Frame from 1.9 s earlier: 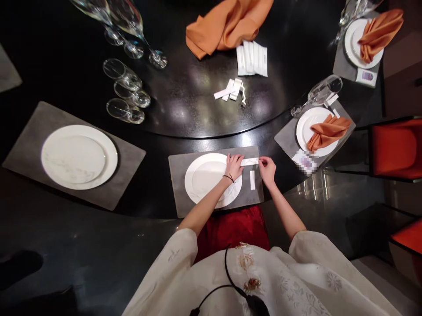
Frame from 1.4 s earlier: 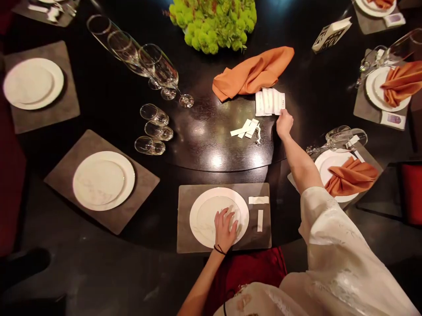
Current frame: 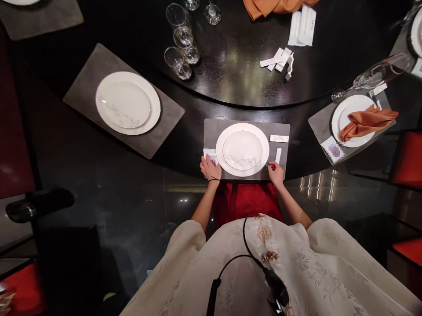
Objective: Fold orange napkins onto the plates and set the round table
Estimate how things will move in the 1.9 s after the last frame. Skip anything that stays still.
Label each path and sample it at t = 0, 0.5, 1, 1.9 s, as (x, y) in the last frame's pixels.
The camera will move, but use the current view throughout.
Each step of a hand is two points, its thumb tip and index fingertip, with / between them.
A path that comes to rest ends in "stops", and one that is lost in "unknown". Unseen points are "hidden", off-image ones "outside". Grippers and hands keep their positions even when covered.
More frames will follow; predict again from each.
left hand: (217, 164)/(207, 155) (217, 163)/(205, 155) (218, 164)/(204, 156) (161, 60)/(147, 48)
right hand: (268, 165)/(267, 164) (264, 164)/(265, 165) (265, 164)/(266, 165) (212, 84)/(214, 70)

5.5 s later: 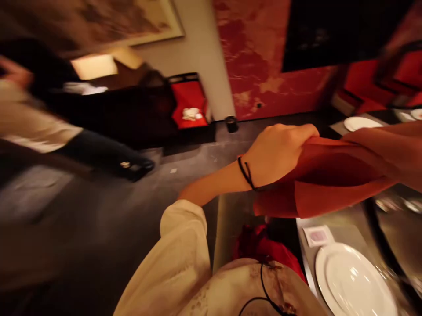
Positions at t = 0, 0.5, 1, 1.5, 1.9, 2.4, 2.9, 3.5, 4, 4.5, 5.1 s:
orange cloth napkin: (330, 180) (204, 171) (244, 188) (309, 194) (359, 183) (355, 155) (379, 130) (321, 184) stops
left hand: (302, 135)/(306, 146) (155, 152)/(159, 155) (231, 166)/(235, 171) (310, 167)/(302, 167) (329, 155)/(319, 155) (342, 124)/(339, 126) (345, 120)/(350, 121) (291, 189)/(294, 188) (304, 204)/(312, 203) (296, 191)/(297, 193) (300, 195)/(308, 192)

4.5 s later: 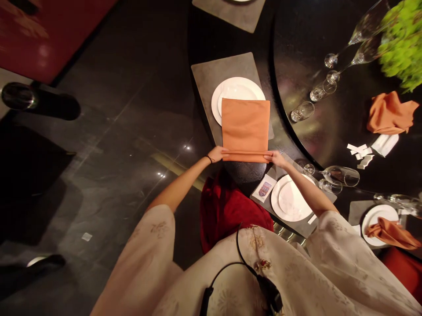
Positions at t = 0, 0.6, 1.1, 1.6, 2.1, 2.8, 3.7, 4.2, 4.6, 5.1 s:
orange cloth napkin: (245, 131) (245, 128) (246, 137) (248, 135) (250, 137) (247, 144) (244, 146) (245, 149) stops
left hand: (227, 157)/(230, 157) (234, 158)/(239, 147) (225, 161)/(232, 157) (229, 169)/(237, 163) unknown
right hand: (262, 159)/(259, 158) (252, 162)/(248, 149) (265, 163)/(255, 158) (248, 170)/(243, 157) (254, 168)/(244, 161) (263, 157)/(260, 159) (260, 165)/(252, 161) (264, 158)/(258, 158) (263, 168)/(254, 162) (253, 167)/(253, 159)

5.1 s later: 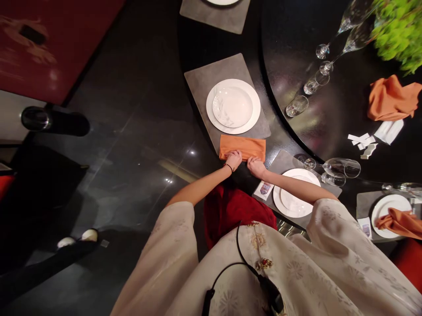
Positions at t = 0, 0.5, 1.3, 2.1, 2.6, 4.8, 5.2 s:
orange cloth napkin: (243, 148) (242, 149) (244, 151) (248, 163) (246, 163) (236, 161) (244, 171)
left hand: (238, 158)/(236, 151) (239, 154)/(238, 152) (244, 147)/(240, 146) (238, 168)/(242, 163) (236, 159)/(241, 151) (229, 164)/(230, 163) (241, 168)/(235, 166)
right hand: (253, 164)/(252, 157) (245, 154)/(245, 155) (247, 155)/(240, 155) (254, 151)/(251, 157) (252, 165)/(251, 162) (229, 169)/(224, 163) (243, 182)/(239, 183)

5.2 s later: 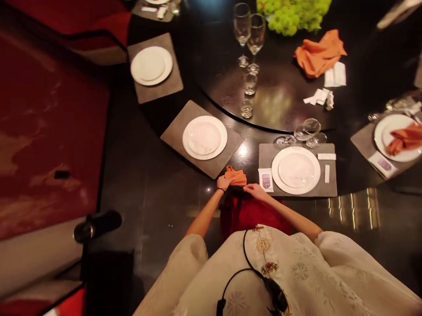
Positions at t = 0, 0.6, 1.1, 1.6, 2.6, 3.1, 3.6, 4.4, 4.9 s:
orange cloth napkin: (235, 177) (300, 173) stops
white chopstick rest: (329, 101) (329, 101) (329, 101) (329, 101) (329, 101) (329, 101) (329, 101) (238, 147) (237, 149)
round black turntable: (293, 44) (293, 44) (293, 44) (293, 44) (293, 44) (271, 23) (267, 9) (229, 62) (229, 62)
left hand: (237, 176)/(232, 178) (290, 164)/(293, 158) (294, 171)/(293, 171) (293, 172)/(290, 173) (231, 123)/(232, 123) (226, 108)/(224, 111) (204, 92)/(203, 93) (192, 140)/(191, 133) (189, 137)/(187, 134)
right hand: (244, 186)/(242, 189) (295, 171)/(297, 168) (288, 180)/(296, 176) (288, 176)/(285, 174) (297, 183)/(298, 182) (241, 129)/(253, 124) (249, 110)/(258, 100) (231, 154)/(236, 147) (218, 149)/(225, 151)

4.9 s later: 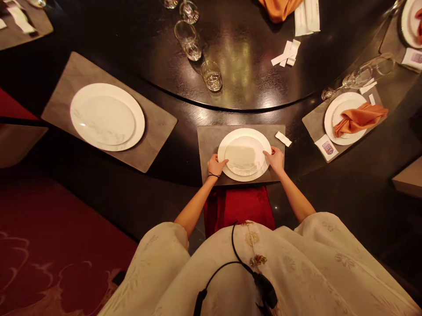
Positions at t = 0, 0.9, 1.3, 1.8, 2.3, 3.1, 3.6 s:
white chopstick rest: (284, 139) (273, 136) (273, 143) stops
white wet wipe packet with purple label: hidden hidden hidden hidden (318, 8) (312, 55) (202, 170)
left hand: (226, 160)/(221, 159) (216, 162)/(212, 161) (218, 162)/(215, 161) (216, 163)/(217, 159) (212, 162)/(207, 156) (237, 153)/(237, 152) (208, 178)/(214, 177)
right hand: (264, 151)/(267, 148) (274, 139)/(270, 137) (274, 146)/(271, 139) (266, 160)/(265, 157) (286, 102)/(284, 101) (300, 72)/(297, 79) (245, 184)/(243, 182)

